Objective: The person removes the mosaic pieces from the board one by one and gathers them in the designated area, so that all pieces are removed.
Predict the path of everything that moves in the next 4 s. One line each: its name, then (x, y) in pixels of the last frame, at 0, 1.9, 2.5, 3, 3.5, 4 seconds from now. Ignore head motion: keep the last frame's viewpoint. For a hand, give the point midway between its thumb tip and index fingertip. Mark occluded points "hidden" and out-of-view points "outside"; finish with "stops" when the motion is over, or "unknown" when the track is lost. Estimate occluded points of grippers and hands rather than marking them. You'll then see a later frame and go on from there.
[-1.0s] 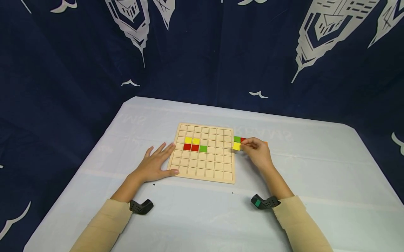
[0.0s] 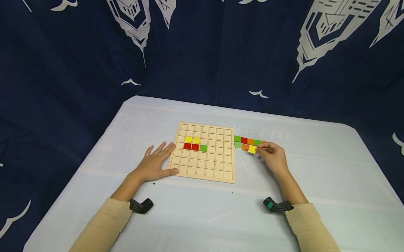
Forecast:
right hand: (261, 148) (260, 147) (241, 144) (225, 140) (210, 138) (205, 138)

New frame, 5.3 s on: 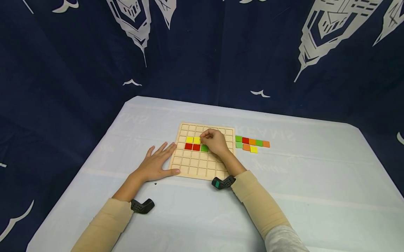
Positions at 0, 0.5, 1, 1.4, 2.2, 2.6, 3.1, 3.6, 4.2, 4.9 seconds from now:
yellow square mosaic tile: (197, 141) (199, 140) (206, 142) (213, 143) (225, 145) (231, 147) (240, 149) (247, 149) (258, 150) (262, 150)
right hand: (205, 138) (207, 137) (214, 140) (221, 141) (234, 144) (241, 145) (249, 147) (256, 148) (269, 149) (272, 149)

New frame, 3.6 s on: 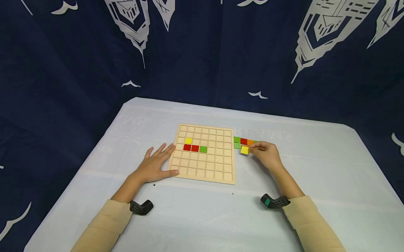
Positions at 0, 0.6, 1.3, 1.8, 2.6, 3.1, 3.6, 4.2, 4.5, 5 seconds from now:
yellow square mosaic tile: (245, 150) (256, 151) (260, 151) (259, 151) hidden hidden (259, 151) stops
right hand: (254, 148) (266, 149) (269, 149) (267, 148) (252, 145) (244, 144) (233, 143) (220, 142) (214, 142) (204, 139)

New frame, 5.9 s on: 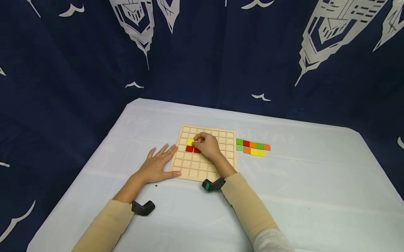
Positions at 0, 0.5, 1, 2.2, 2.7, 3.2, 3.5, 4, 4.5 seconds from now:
yellow square mosaic tile: (190, 142) (190, 142) (193, 139) (235, 147) (250, 149) (265, 150) (270, 151) stops
right hand: (198, 142) (198, 141) (201, 138) (244, 146) (258, 147) (274, 148) (278, 149) stops

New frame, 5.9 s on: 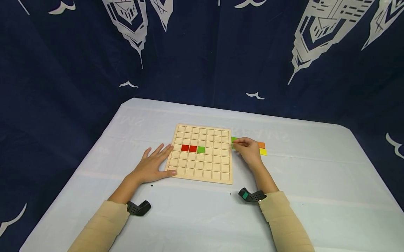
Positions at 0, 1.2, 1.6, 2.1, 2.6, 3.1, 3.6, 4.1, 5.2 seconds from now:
green square mosaic tile: (201, 150) (201, 150) (201, 149) (201, 150) (204, 148) (216, 150) (226, 154) (233, 156) (236, 155)
right hand: (237, 143) (208, 149) (208, 150) (208, 148) (212, 146) (224, 148) (234, 153) (242, 154) (245, 153)

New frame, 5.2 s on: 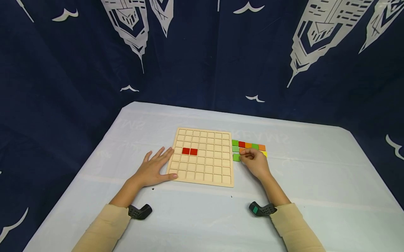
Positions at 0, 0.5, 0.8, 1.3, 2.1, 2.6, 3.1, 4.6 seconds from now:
right hand: (245, 155) (242, 154) (235, 152) (220, 151) (203, 150) stops

